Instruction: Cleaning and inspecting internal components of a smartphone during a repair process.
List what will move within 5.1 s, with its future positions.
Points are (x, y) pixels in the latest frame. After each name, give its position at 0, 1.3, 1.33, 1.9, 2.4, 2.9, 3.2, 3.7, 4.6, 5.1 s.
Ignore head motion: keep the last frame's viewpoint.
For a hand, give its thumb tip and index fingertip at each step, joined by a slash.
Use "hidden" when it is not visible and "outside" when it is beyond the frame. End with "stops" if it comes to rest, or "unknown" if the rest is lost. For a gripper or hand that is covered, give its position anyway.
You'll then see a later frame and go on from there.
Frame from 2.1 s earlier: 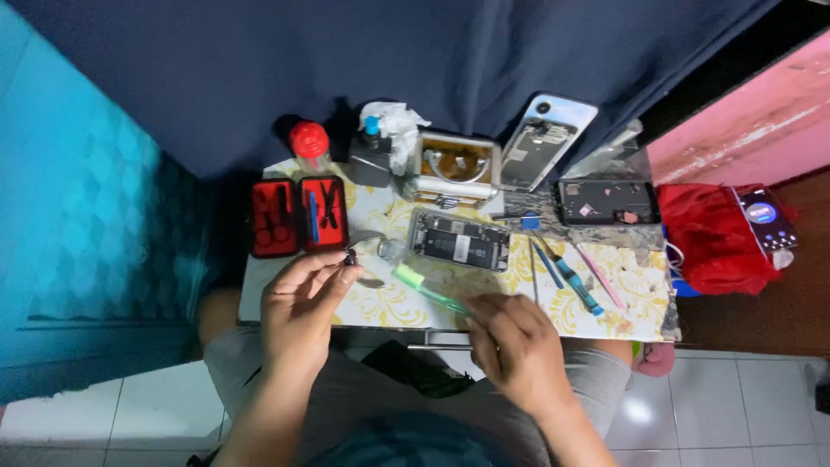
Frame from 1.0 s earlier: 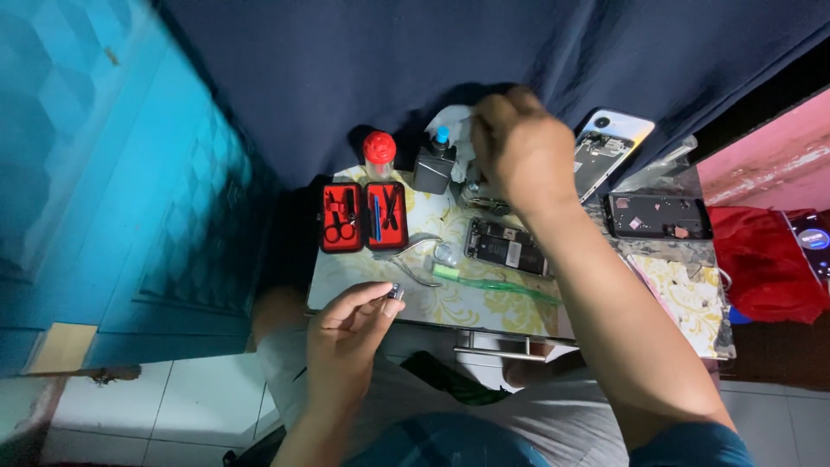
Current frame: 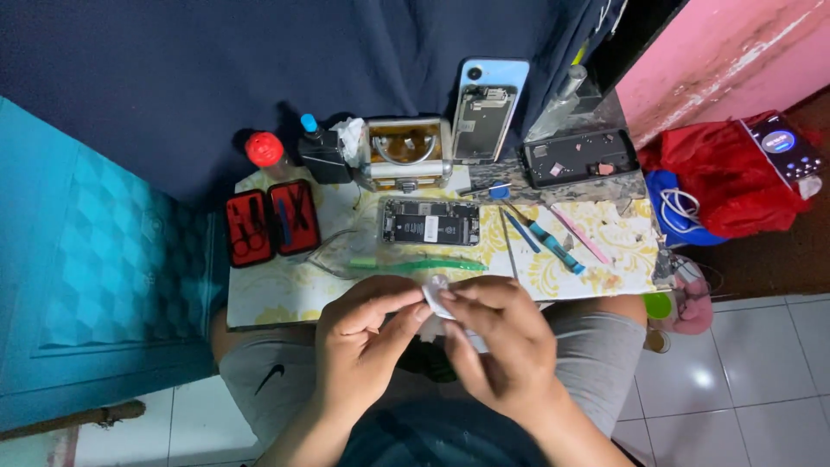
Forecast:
small black camera module: hidden (415, 303) (418, 303) (395, 296) (378, 291) (350, 269) (348, 267) (347, 258) (517, 273) (560, 221)
crumpled white tissue: (440, 301) (448, 325) (448, 322) (421, 318) (413, 279) (322, 118) (339, 129) (337, 121) stops
left hand: (425, 313)/(425, 293) (413, 317)/(414, 296) (413, 318)/(415, 297) (413, 323)/(415, 303) (373, 306)/(371, 287) (349, 286)/(346, 268) (345, 281)/(344, 265) (346, 271)/(345, 252) (507, 278)/(522, 266) (463, 270)/(461, 254)
right hand: (452, 327)/(449, 299) (437, 328)/(440, 293) (442, 326)/(438, 295) (435, 323)/(421, 312) (430, 278)/(430, 280) (340, 110)/(326, 93) (353, 132)/(336, 99) (456, 231)/(439, 229) (527, 272)/(518, 278) (646, 165)/(643, 164)

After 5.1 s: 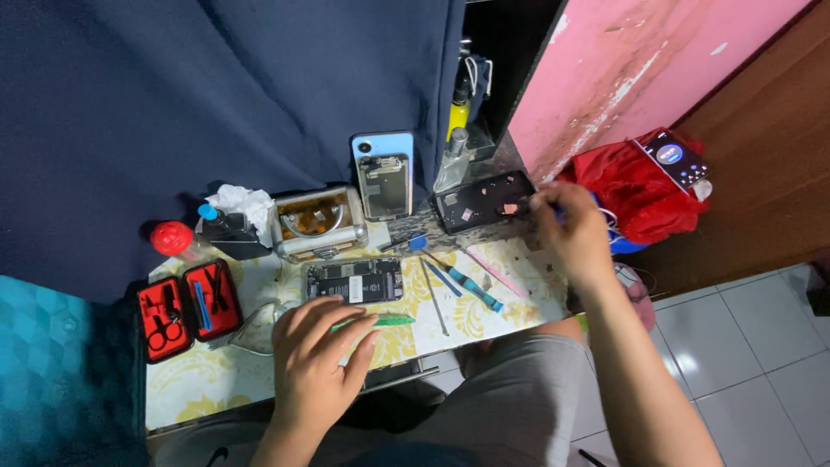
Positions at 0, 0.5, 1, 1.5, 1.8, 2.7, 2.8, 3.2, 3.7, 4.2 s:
green toothbrush: (373, 322) (373, 322) (373, 322) (373, 322) (373, 322) (373, 322) (385, 326) (358, 326) (378, 330) (378, 330)
small black camera module: (467, 267) (498, 221) (521, 185) (504, 185) stops
silver metal nippers: (246, 333) (246, 333) (246, 333) (246, 333) (246, 333) (246, 333) (246, 333) (246, 333) (305, 357) (365, 382)
left hand: (375, 334)/(371, 319) (348, 324)/(344, 312) (349, 326)/(343, 315) (353, 328)/(345, 317) (325, 323)/(334, 318) (273, 362)/(243, 310) (278, 361)/(243, 307) (284, 351)/(249, 309) (283, 353)/(278, 320) (358, 396)/(342, 330)
right hand: (536, 203)/(535, 202) (543, 175)/(542, 183) (522, 181)/(523, 185) (531, 179)/(533, 179) (524, 260)/(521, 258) (385, 342)/(374, 332) (422, 368)/(400, 331) (380, 338)/(378, 329) (297, 352)/(294, 353) (357, 376)/(359, 356)

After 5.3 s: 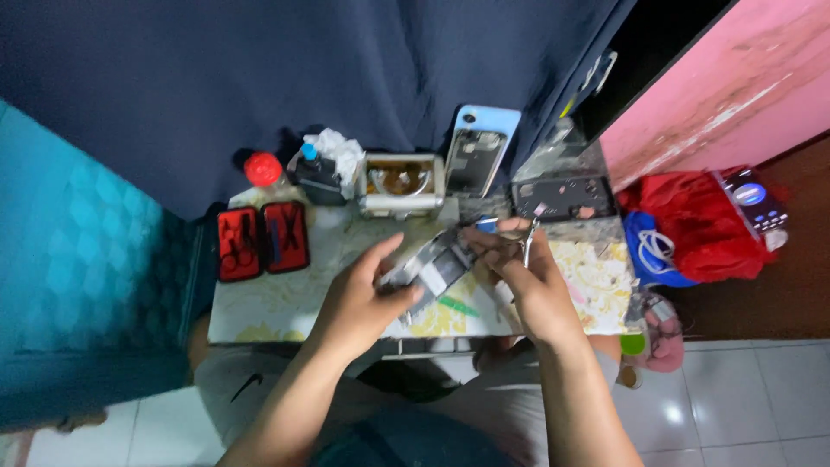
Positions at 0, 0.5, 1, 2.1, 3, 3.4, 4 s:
silver metal nippers: (528, 244) (527, 242) (466, 271) (398, 241) (397, 247) (400, 242) (417, 219)
opened smartphone body with exposed battery: (429, 271) (403, 271) (410, 259) (403, 273) (404, 278) (406, 279) (417, 280)
left hand: (419, 298)/(399, 241) (426, 294)/(413, 253) (423, 244)/(386, 226) (390, 222)/(404, 220) (390, 233)/(404, 219) (394, 235)/(413, 221) (392, 220)/(412, 213)
right hand: (492, 257)/(497, 230) (521, 252)/(498, 260) (467, 281)/(465, 266) (397, 249)/(404, 231) (392, 249)/(402, 240) (403, 250)/(414, 241) (429, 232)/(433, 220)

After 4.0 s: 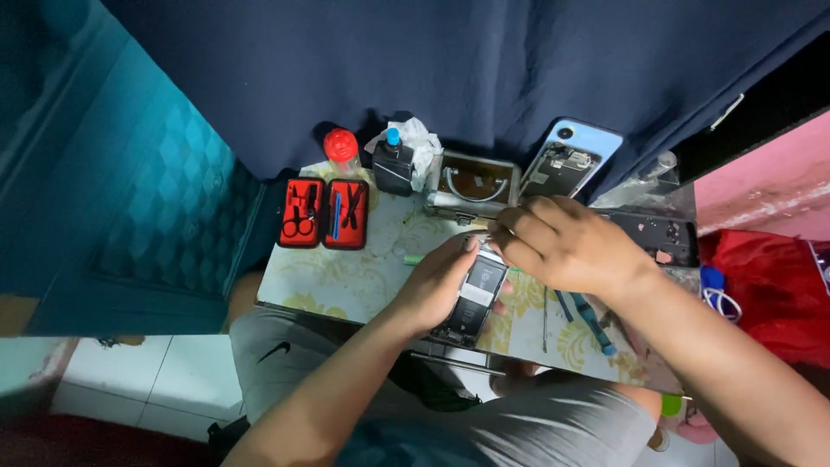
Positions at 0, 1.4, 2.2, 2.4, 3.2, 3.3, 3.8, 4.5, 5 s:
silver metal nippers: (494, 231) (505, 244) (481, 268) (470, 266) (472, 266) (473, 264) (473, 269) (473, 264) (530, 251)
left hand: (469, 227)/(485, 223) (495, 263)/(498, 253) (468, 267)/(482, 226) (459, 259)/(477, 225) (460, 254)/(482, 228) (464, 255)/(486, 229) (460, 255)/(484, 235) (467, 251)/(487, 233) (461, 254)/(474, 230)
right hand: (502, 247)/(507, 235) (517, 257)/(520, 255) (474, 284)/(496, 267) (466, 275)/(482, 264) (472, 266)/(480, 262) (475, 266)/(481, 262) (478, 267)/(482, 267) (474, 259)/(476, 258) (531, 265)/(533, 256)

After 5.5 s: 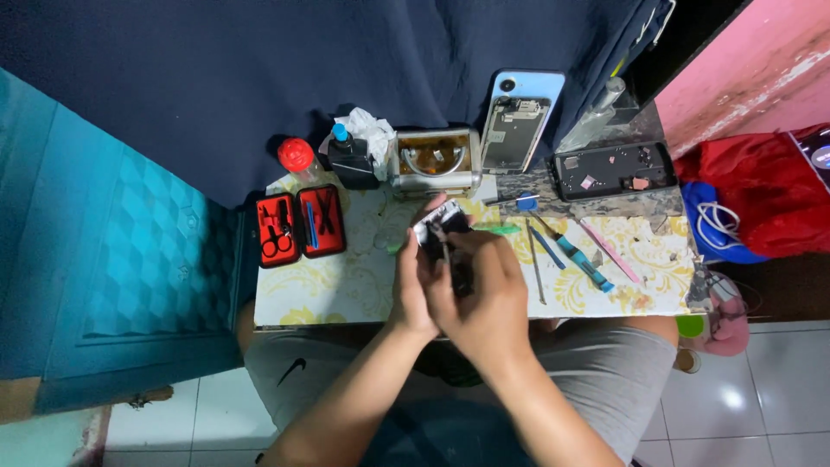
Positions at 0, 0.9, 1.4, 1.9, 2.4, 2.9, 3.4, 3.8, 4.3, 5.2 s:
silver metal nippers: (445, 246) (430, 244) (432, 242) (430, 241) (539, 226) (525, 270) (533, 274) (526, 284) (482, 286) (440, 265)
opened smartphone body with exposed battery: (450, 252) (443, 247) (444, 246) (443, 246) (439, 257) (396, 262) (432, 264) (452, 261) (439, 260) (439, 260)
left hand: (407, 230)/(440, 198) (402, 239)/(434, 199) (402, 236)/(433, 196) (401, 238)/(436, 200) (382, 224)/(416, 197) (346, 231)/(394, 205) (459, 253)/(452, 220) (484, 288)/(478, 234) (472, 278)/(475, 283) (445, 293)/(436, 255)
right hand: (445, 263)/(455, 246) (433, 247)/(436, 238) (434, 245)/(439, 237) (434, 246)/(436, 238) (549, 246)/(512, 226) (556, 245)/(507, 283) (588, 255)/(509, 284) (581, 258)/(506, 298) (484, 304)/(488, 283) (460, 268)/(455, 267)

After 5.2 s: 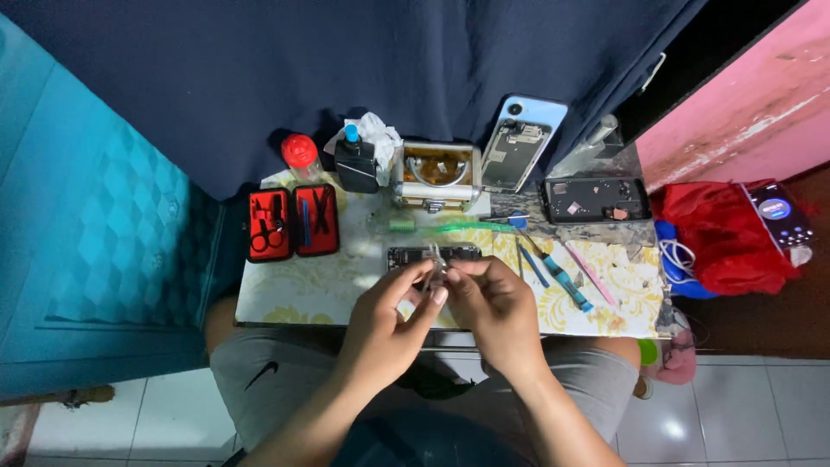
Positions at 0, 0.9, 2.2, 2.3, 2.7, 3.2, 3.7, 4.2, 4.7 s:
green toothbrush: (454, 227) (443, 225) (484, 270) (481, 268) (486, 281) (496, 263) (487, 264) (469, 258) (454, 223)
silver metal nippers: (437, 271) (410, 284) (437, 286) (440, 291) (407, 289) (412, 298) (406, 293) (395, 303) (409, 288)
left hand: (441, 299)/(433, 261) (410, 285)/(425, 271) (433, 291)/(442, 277) (434, 292)/(445, 278) (402, 260)/(413, 310) (424, 286)/(416, 326) (414, 280)/(409, 322) (402, 291)/(397, 331) (394, 291)/(413, 280)
right hand: (455, 276)/(449, 275) (473, 232)/(457, 223) (499, 286)/(509, 285) (489, 280)/(506, 279) (496, 291)/(515, 318) (504, 269)/(503, 269) (487, 272)/(490, 270) (465, 266)/(481, 266) (458, 255)/(452, 243)

